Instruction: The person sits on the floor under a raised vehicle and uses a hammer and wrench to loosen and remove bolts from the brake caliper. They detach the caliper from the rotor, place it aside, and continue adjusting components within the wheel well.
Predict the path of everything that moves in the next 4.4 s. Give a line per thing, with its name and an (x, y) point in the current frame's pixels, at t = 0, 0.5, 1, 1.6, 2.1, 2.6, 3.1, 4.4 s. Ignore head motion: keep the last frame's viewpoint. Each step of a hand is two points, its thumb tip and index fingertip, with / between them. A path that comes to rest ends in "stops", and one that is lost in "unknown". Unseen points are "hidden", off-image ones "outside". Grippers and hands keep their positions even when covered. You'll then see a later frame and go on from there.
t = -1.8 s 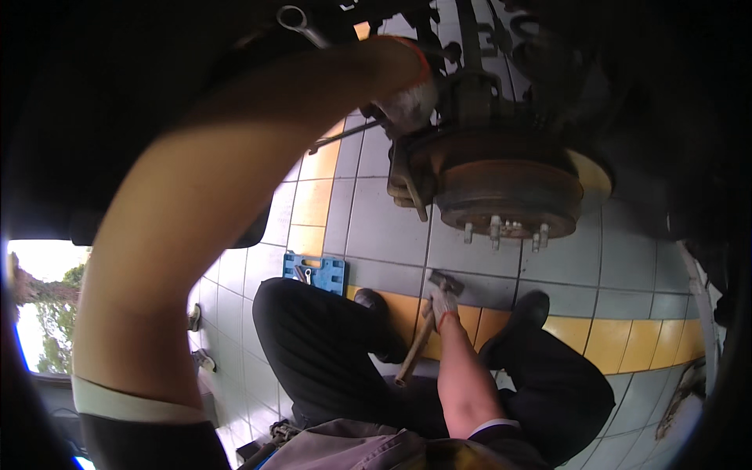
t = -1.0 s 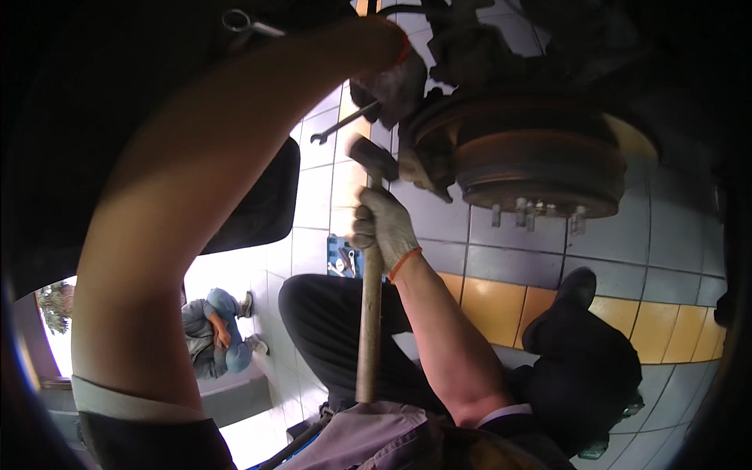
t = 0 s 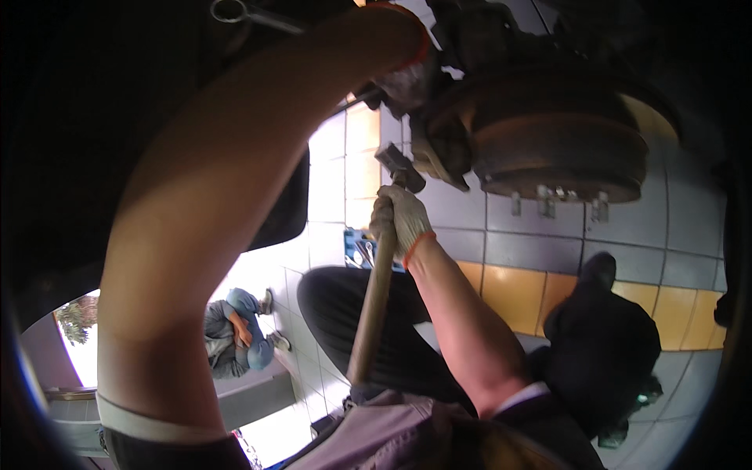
wooden-handled hammer: (384, 253) (358, 256) (375, 283) (535, 302) stops
long combination wrench: (291, 28) (285, 20) (387, 89) (366, 109) (373, 112) (387, 124) (393, 114) hidden
short combination wrench: (358, 99) (358, 99) (358, 99) (358, 99) (373, 92) (382, 89) (430, 47) hidden
left hand: (418, 106)/(409, 97) (419, 103)/(407, 95) (385, 116)/(372, 108) (378, 107)/(368, 105) (373, 117)/(357, 111) (397, 124)/(385, 123) (398, 116)/(393, 120) (373, 101)/(379, 101)
right hand: (369, 183)/(377, 193) (344, 199)/(352, 204) (352, 228)/(362, 237) (521, 277)/(530, 273) (387, 98)/(392, 93) (406, 93)/(418, 83) (421, 48)/(437, 42) (359, 33)/(375, 9)

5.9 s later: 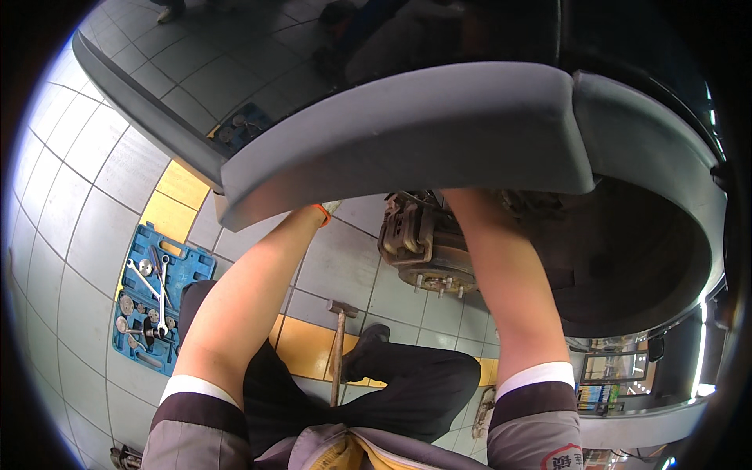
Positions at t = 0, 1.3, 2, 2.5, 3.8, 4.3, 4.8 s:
short combination wrench: hidden hidden hidden (403, 129) (445, 195) hidden hidden
left hand: (343, 164)/(341, 162) (360, 163)/(368, 157) (348, 152)/(349, 150) (368, 135)/(368, 134) (353, 146)/(349, 147) (365, 151)/(358, 147) (401, 169)/(396, 153)
right hand: (403, 148)/(411, 142) (414, 145)/(418, 141) (475, 167)/(470, 163) (398, 148)/(410, 148) (472, 177)/(462, 179) (433, 169)/(434, 169) (423, 198)/(417, 194)

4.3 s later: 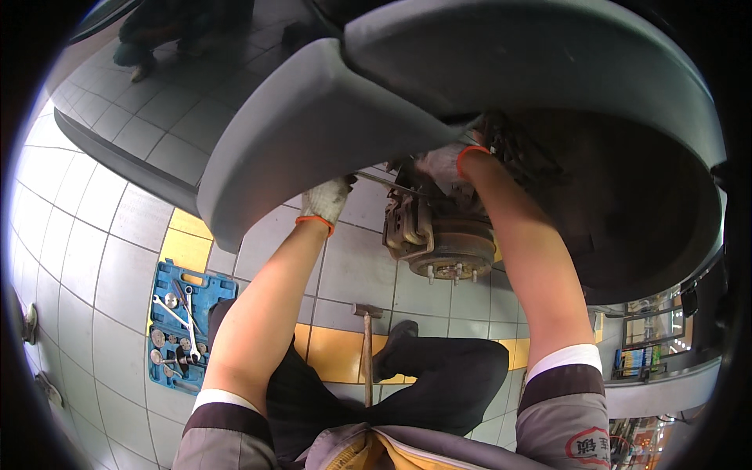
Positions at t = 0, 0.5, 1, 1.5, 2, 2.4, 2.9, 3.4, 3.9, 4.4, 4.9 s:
long combination wrench: (370, 177) (379, 177) (388, 177) (396, 178) (400, 182) hidden hidden hidden hidden hidden hidden
left hand: (350, 155)/(343, 153) (385, 165)/(378, 151) (382, 158)/(374, 143) (362, 150)/(354, 139) (358, 149)/(351, 142) (357, 150)/(352, 148) (357, 162)/(366, 157) (352, 164)/(361, 152) (351, 167)/(364, 155) (348, 156)/(352, 163) (332, 149)/(335, 159)
right hand: (423, 158)/(426, 158) (423, 189)/(417, 186) (410, 190)/(428, 181) (419, 187)/(423, 186) (422, 188)/(427, 184) (410, 189)/(431, 184) (411, 192)/(429, 188) (410, 185)/(421, 183) stops

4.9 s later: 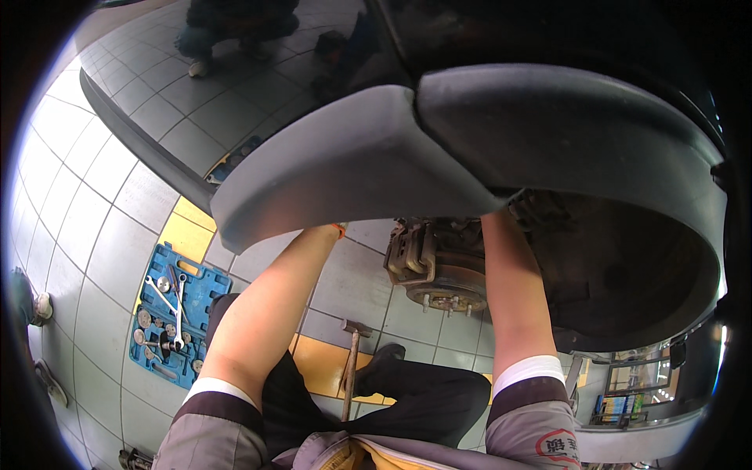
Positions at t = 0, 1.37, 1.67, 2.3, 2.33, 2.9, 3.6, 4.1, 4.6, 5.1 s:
long combination wrench: hidden (373, 262) (401, 287) (393, 336) (392, 335) (393, 333) (397, 330) (401, 332) (402, 333) (389, 330)
short combination wrench: hidden hidden (395, 312) (399, 347) (399, 347) (398, 345) (398, 337) (399, 336) (400, 338) (385, 343)
left hand: (348, 165)/(349, 175) (383, 193)/(381, 199) (419, 245)/(416, 249) (403, 205)/(410, 205) (409, 202)/(413, 204) (405, 206)/(402, 204) (424, 209)/(419, 208) (417, 212)/(416, 209) (414, 211)/(417, 207) (389, 172)/(397, 184)
right hand: (422, 215)/(433, 211) (445, 187)/(463, 175) (389, 322)/(394, 316) (408, 355)/(408, 349) (408, 355)/(409, 348) (407, 351)/(406, 346) (410, 347)/(409, 343) (411, 345)/(411, 341) (414, 347)/(413, 343) (400, 362)/(394, 355)

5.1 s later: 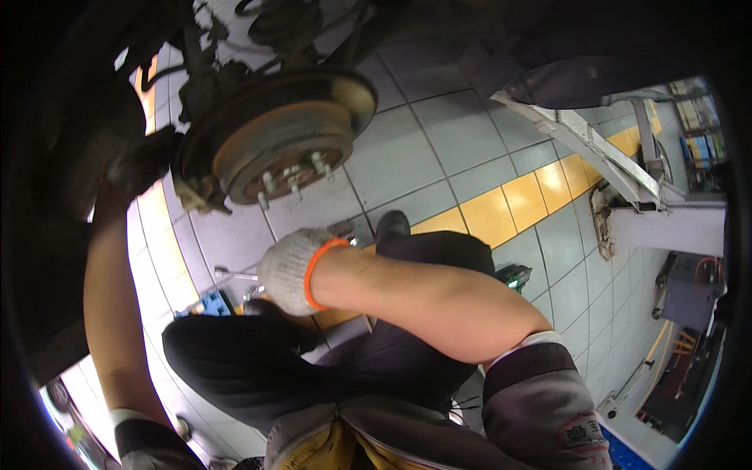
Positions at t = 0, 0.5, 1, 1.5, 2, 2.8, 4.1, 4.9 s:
long combination wrench: (249, 275) (253, 277) (261, 279) (285, 243) (320, 229) (257, 235) (328, 239) (452, 139)
short combination wrench: (255, 291) (258, 292) (267, 290) (297, 243) (336, 230) (270, 239) (207, 188) hidden
left hand: (147, 143)/(171, 131) (166, 132)/(182, 127) (169, 130)/(176, 127) (133, 287)/(138, 263) (227, 360)/(224, 358) (154, 350)/(153, 342) (211, 206)/(216, 200) (251, 141)/(256, 131)
right hand: (293, 296)/(294, 286) (298, 293)/(297, 284) (308, 286)/(304, 282) (312, 249)/(322, 238) (337, 241)/(345, 232) (270, 253)/(285, 244) (345, 246)/(357, 240) (461, 154)/(470, 159)

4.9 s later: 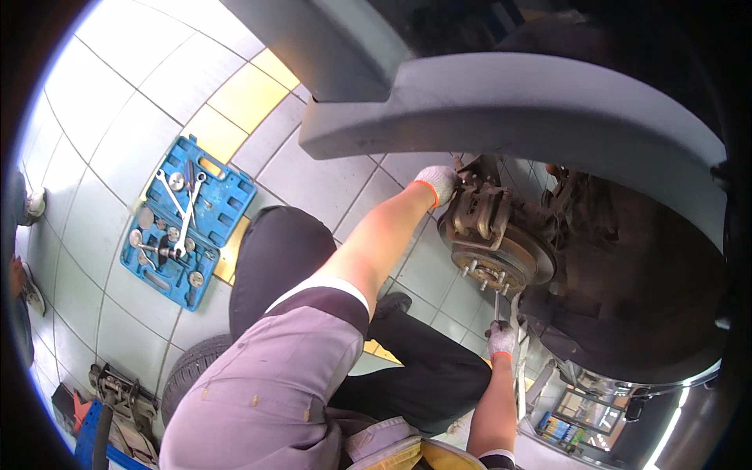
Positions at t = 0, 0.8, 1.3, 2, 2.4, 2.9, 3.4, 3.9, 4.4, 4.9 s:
short combination wrench: hidden hidden (479, 146) (435, 183) (433, 180) (435, 184) stops
left hand: (449, 192)/(452, 188) (438, 185)/(446, 185) (459, 147)/(464, 141) (459, 180)/(453, 186) (455, 177)/(456, 183) (458, 181)/(454, 188) (456, 185)/(454, 190) (457, 178)/(457, 187) stops

